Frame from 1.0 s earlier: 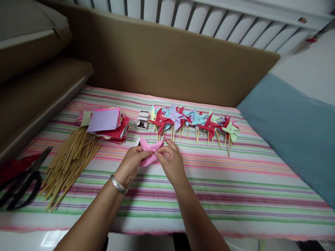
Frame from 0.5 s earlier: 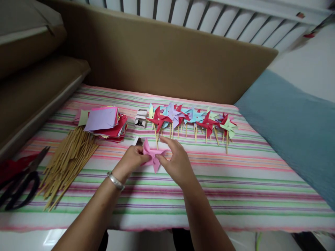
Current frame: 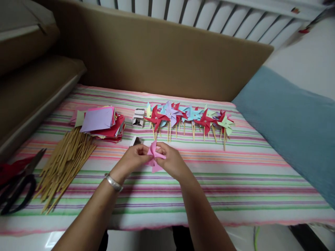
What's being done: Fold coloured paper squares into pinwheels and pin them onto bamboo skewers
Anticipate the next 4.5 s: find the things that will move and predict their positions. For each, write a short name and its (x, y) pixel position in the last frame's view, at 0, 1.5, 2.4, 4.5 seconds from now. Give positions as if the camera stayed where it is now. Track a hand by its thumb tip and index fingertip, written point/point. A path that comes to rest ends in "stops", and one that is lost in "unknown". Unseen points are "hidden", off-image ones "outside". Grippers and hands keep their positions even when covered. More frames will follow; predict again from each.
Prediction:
pink paper pinwheel: (154, 156) (136, 145) (146, 150) (76, 125)
left hand: (154, 157)/(153, 153) (139, 143)/(137, 144) (151, 149)/(150, 150) (79, 126)/(78, 127)
right hand: (157, 159)/(151, 147) (152, 153)/(146, 153) (151, 150)/(151, 152) (135, 148)/(136, 147)

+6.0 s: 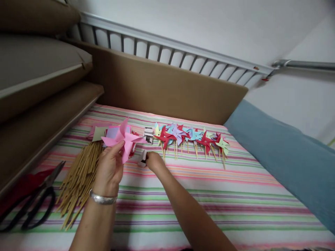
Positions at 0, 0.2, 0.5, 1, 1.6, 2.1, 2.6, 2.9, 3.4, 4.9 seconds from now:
pink paper pinwheel: (124, 139) (123, 140) (125, 140) (126, 141) (125, 140) (115, 138) (114, 138) (114, 138) (116, 139) (135, 146)
small white pin box: (143, 158) (147, 159) (151, 159) (147, 159) (140, 158) (146, 131) (141, 130) stops
left hand: (126, 142)/(124, 142) (125, 142)/(122, 143) (127, 142)/(124, 143) (129, 142)/(126, 144) (127, 142)/(124, 144) (116, 140)/(113, 139) (114, 140)/(111, 136) (116, 140)/(112, 137) (116, 140)/(114, 138) (137, 147)/(133, 147)
right hand: (143, 161)/(143, 161) (146, 157)/(143, 157) (147, 160)/(145, 157) (146, 160)/(144, 158) (143, 167)/(143, 162) (148, 138)/(147, 137) (144, 129)/(143, 127) (147, 130)/(149, 128) (144, 130)/(146, 127) (150, 168)/(149, 168)

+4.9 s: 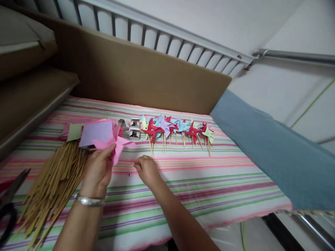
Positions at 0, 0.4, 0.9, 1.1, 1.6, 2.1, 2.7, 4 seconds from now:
pink paper pinwheel: (115, 144) (127, 147) (128, 148) (127, 148) (132, 152) (127, 150) (128, 151) (145, 160)
metal thumbtack: (135, 165) (147, 171) hidden hidden hidden (147, 165) (148, 165) (148, 159)
left hand: (118, 145)/(113, 146) (128, 148)/(123, 150) (129, 148)/(125, 149) (128, 149)/(125, 150) (135, 151)/(131, 153) (129, 150)/(125, 151) (132, 151)/(127, 153) (149, 157)/(148, 155)
right hand: (137, 165)/(136, 165) (146, 170)/(147, 172) (149, 171)/(145, 171) (148, 171)/(143, 171) (148, 166)/(144, 167) (153, 162)/(148, 163) (150, 165)/(145, 164) (150, 160)/(148, 161)

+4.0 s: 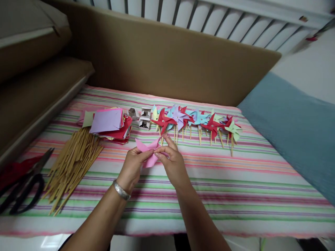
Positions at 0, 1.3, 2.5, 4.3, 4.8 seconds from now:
pink paper pinwheel: (151, 151) (152, 152) (154, 154) (161, 169) (109, 131)
left hand: (155, 150)/(155, 147) (156, 151)/(157, 150) (159, 153)/(158, 151) (159, 172)/(161, 164) (110, 131)/(109, 128)
right hand: (157, 152)/(155, 153) (157, 153)/(156, 154) (157, 153)/(160, 154) (82, 175)/(87, 175) (150, 160)/(149, 153)

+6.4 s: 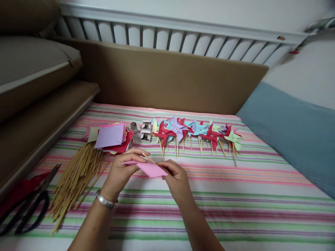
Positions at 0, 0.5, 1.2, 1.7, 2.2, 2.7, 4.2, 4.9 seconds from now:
pink paper pinwheel: (148, 168) (147, 168) (148, 167) (148, 167) (148, 166) (154, 174) (156, 173) (158, 175)
left hand: (145, 164)/(146, 162) (144, 163)/(144, 162) (144, 163)/(144, 162) (144, 163)/(143, 162) (144, 164)/(142, 163) (151, 170)/(151, 169) (154, 168)/(153, 167) (157, 170)/(157, 170)

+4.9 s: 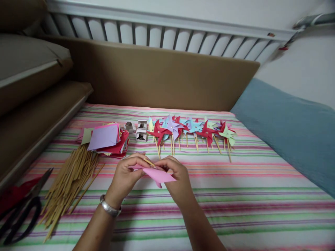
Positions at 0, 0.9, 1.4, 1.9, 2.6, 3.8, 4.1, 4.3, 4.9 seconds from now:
pink paper pinwheel: (154, 174) (154, 171) (151, 169) (125, 153) (187, 129) stops
bamboo skewer: (154, 167) (151, 164) (149, 163) (147, 162) (188, 148) stops
lavender paper square: (103, 137) (103, 137) (103, 137) (103, 137) (103, 137) (103, 137) (103, 137) (101, 139) (112, 130)
right hand: (155, 168)/(153, 168) (159, 169)/(151, 165) (158, 169)/(149, 167) (158, 168)/(156, 166) (191, 152)/(188, 154) (159, 158)/(158, 157) (116, 150)/(110, 145) (111, 148)/(104, 144) (125, 134)/(121, 132)

